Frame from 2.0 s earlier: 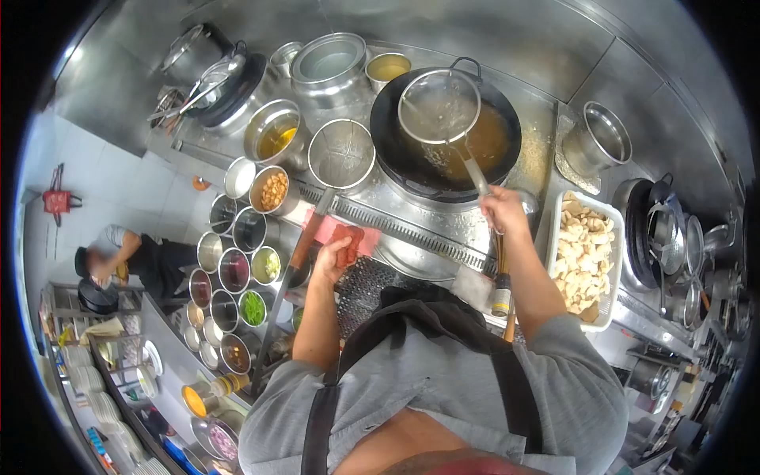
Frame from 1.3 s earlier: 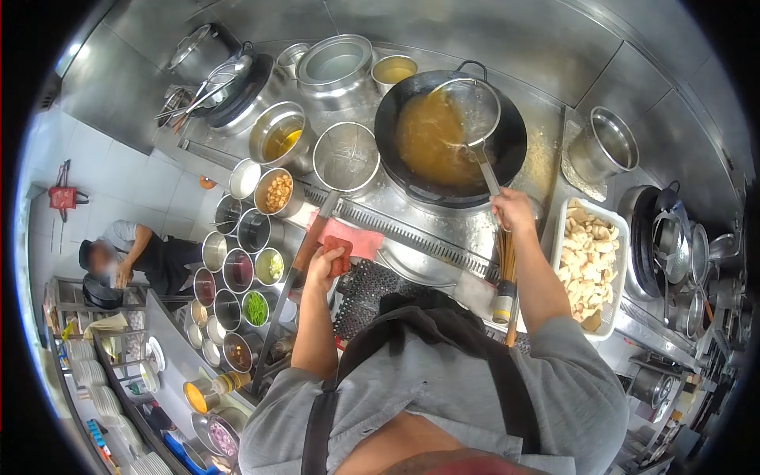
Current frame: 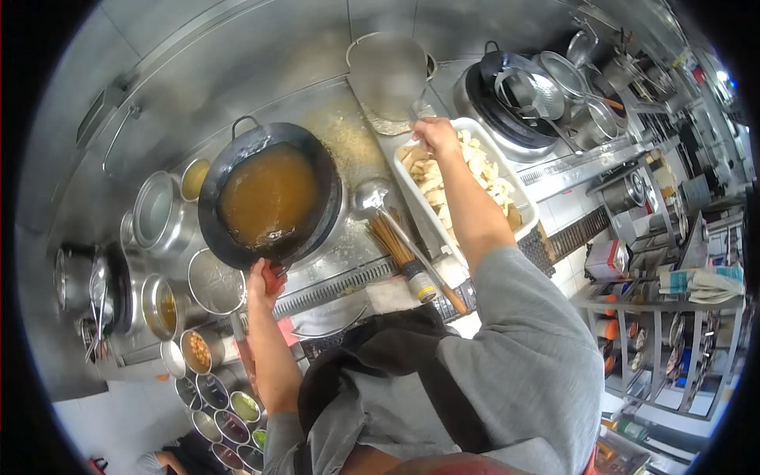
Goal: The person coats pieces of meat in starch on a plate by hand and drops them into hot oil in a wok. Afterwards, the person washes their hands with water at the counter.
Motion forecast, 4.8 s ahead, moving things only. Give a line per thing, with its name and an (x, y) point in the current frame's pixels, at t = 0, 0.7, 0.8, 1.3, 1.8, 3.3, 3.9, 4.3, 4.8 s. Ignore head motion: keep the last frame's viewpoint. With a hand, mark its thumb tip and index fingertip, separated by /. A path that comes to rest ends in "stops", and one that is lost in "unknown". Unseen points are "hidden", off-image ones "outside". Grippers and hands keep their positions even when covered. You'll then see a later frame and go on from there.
dark red folded cloth: (274, 278) (249, 299) (235, 305) (563, 257) (609, 197) (603, 278) (568, 420) outside outside
left hand: (262, 258)/(267, 258) (243, 288)/(240, 285) (233, 297)/(222, 295) (566, 262)/(567, 243) (613, 200)/(612, 187) (605, 268)/(594, 273) (568, 417)/(555, 424) (472, 474)/outside outside
right hand: (414, 124)/(413, 125) (497, 314)/(496, 320) (516, 311)/(513, 313) unknown

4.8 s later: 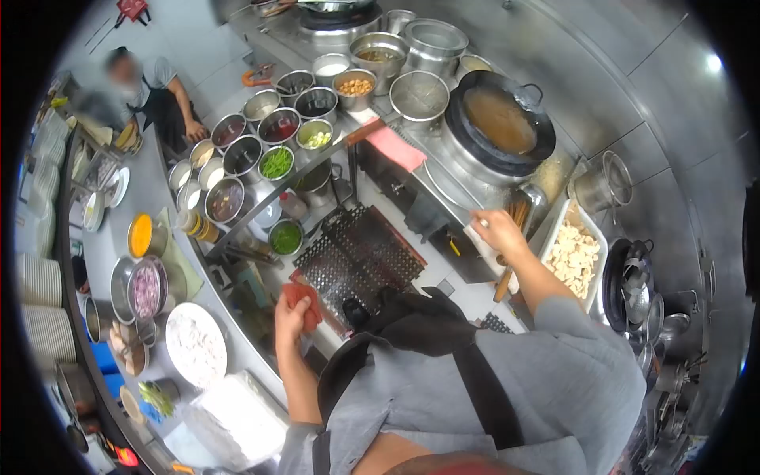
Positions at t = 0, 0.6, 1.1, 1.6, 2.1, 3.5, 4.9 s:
fine mesh skimmer with metal handle: (616, 179) (617, 177) (601, 136) (516, 109) (549, 83) (623, 179) hidden
dark red folded cloth: (303, 305) (410, 179) (423, 154) (416, 148) (463, 124) (472, 130) (478, 139)
left hand: (307, 299)/(302, 289) (417, 175)/(414, 165) (432, 152)/(425, 146) (423, 147)/(416, 141) (470, 110)/(466, 122) (476, 131)/(477, 129) (483, 137)/(483, 134)
right hand: (475, 224)/(474, 215) (612, 207)/(624, 208) (586, 181)/(588, 183) (521, 156)/(520, 156) (548, 130)/(547, 131) (464, 252)/(460, 256) (495, 253)/(494, 249)

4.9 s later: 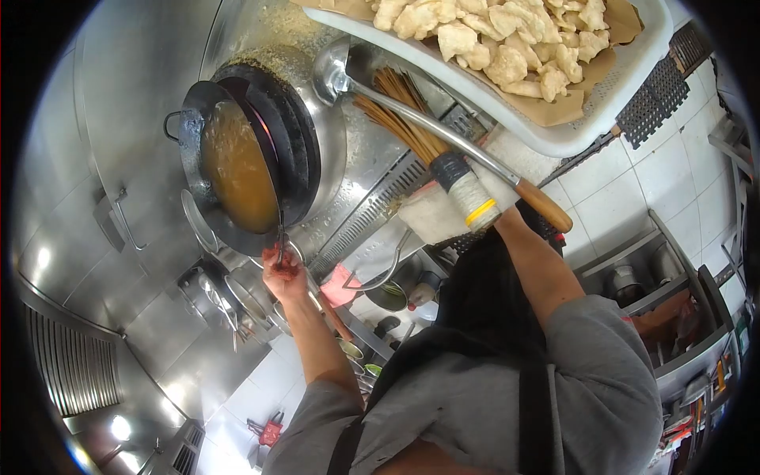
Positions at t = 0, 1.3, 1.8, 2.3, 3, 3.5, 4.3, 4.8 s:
dark red folded cloth: (280, 260) (280, 260) (279, 260) (275, 261) (274, 261) (280, 260) (273, 258) (329, 290)
black wok with oil: (232, 166) (234, 165) (234, 165) (233, 168) (232, 167) (235, 166) (238, 166) (233, 184)
left hand: (274, 256)/(270, 248) (273, 256)/(270, 240) (272, 256)/(269, 243) (268, 256)/(265, 253) (270, 258)/(266, 252) (274, 257)/(270, 247) (261, 256)/(262, 249) (330, 290)/(319, 291)
right hand: (470, 156)/(463, 153) (466, 157)/(460, 154) (468, 155)/(461, 151) (473, 158)/(464, 154) (478, 157)/(471, 152) (470, 153)/(460, 152) (484, 202)/(489, 185) (550, 275)/(567, 263)

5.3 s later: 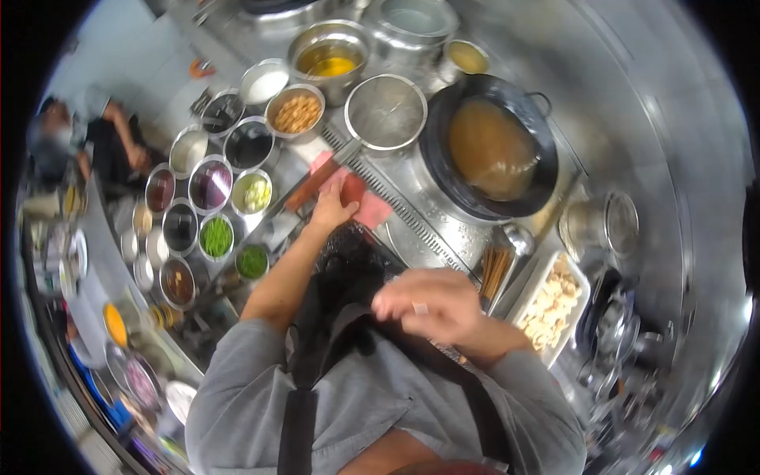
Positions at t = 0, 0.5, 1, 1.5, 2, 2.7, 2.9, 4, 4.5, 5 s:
white plate of starch-coated meat: (182, 401) (182, 401) (182, 401) (199, 405) (220, 385) (381, 251) (413, 265) (423, 268) stops
left hand: (354, 204)/(336, 176) (298, 350)/(286, 339) (262, 415)/(259, 408) (220, 416)/(216, 413) (250, 413)/(237, 404) (341, 286)/(348, 261) (368, 272)/(381, 260) (421, 250)/(428, 240) (421, 241)/(428, 226) (433, 247)/(443, 239)
right hand: (398, 317)/(386, 305) (242, 374)/(225, 366) (255, 384)/(253, 377) (275, 395)/(272, 388) (267, 370)/(270, 357) (434, 271)/(419, 264) (446, 300)/(431, 292) (445, 306)/(436, 297) stops

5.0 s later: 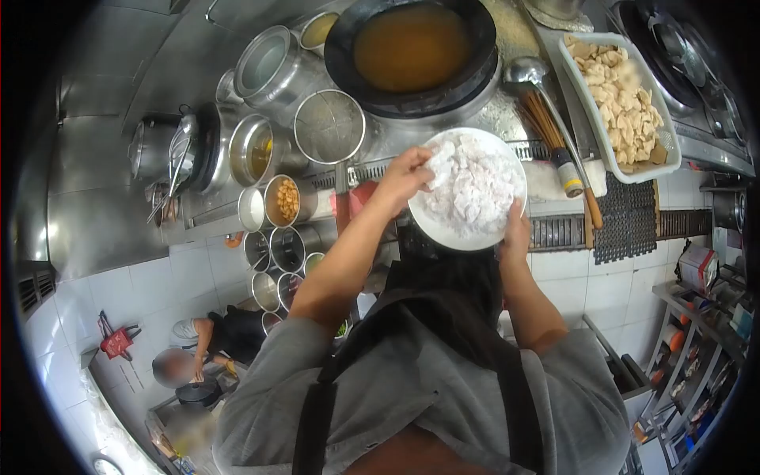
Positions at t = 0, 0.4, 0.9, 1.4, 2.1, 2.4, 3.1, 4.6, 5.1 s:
starch-coated meat pieces: (438, 164) (408, 103) (370, 55) (385, 45) stops
starch-coated meat pieces: hidden hidden hidden hidden hidden (434, 147) hidden (416, 93) (368, 69)
left hand: (433, 174)/(435, 158) (397, 111)/(397, 94) (372, 49)/(362, 48) (374, 23)/(373, 7) (448, 170)/(456, 155) (443, 163)/(448, 147) (443, 172)/(445, 156) (394, 98)/(383, 79) (374, 57)/(364, 49)
right hand: (517, 201)/(506, 197) (518, 201)/(506, 198) (515, 203)/(505, 202) (518, 202)/(505, 202) (519, 199)/(508, 198) (519, 201)/(508, 200) (519, 200)/(522, 196) (520, 202)/(511, 199) (520, 201)/(509, 200)

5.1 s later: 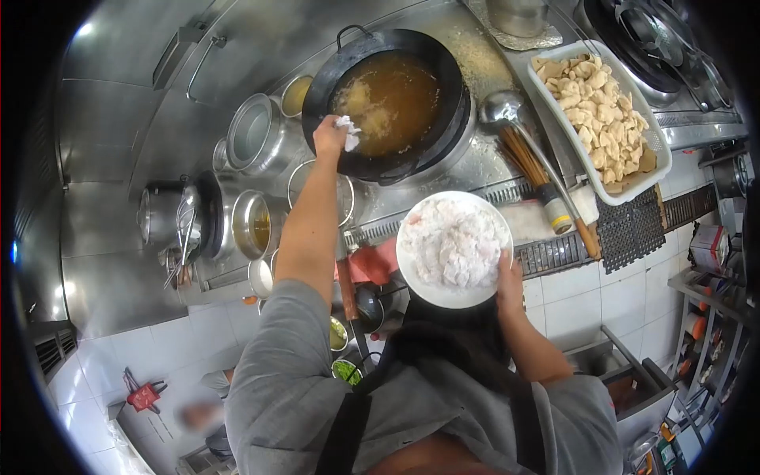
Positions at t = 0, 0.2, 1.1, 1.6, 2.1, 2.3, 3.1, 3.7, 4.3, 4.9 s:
starch-coated meat pieces: (348, 132) (340, 112) (354, 133) (354, 133) hidden hidden hidden hidden hidden hidden
starch-coated meat pieces: hidden hidden (442, 219) (441, 227) (414, 105) (392, 83) (374, 116) hidden hidden hidden
starch-coated meat pieces: hidden hidden hidden hidden hidden hidden hidden (444, 223) (420, 221) (414, 102)
left hand: (348, 126)/(338, 118) (332, 94)/(318, 89) (444, 245)/(443, 224) (443, 252)/(442, 234) (419, 108)/(413, 100) (378, 77)/(381, 62) (463, 242)/(471, 218) (437, 236)/(443, 213) (416, 229)/(414, 212) (396, 89)/(400, 74)

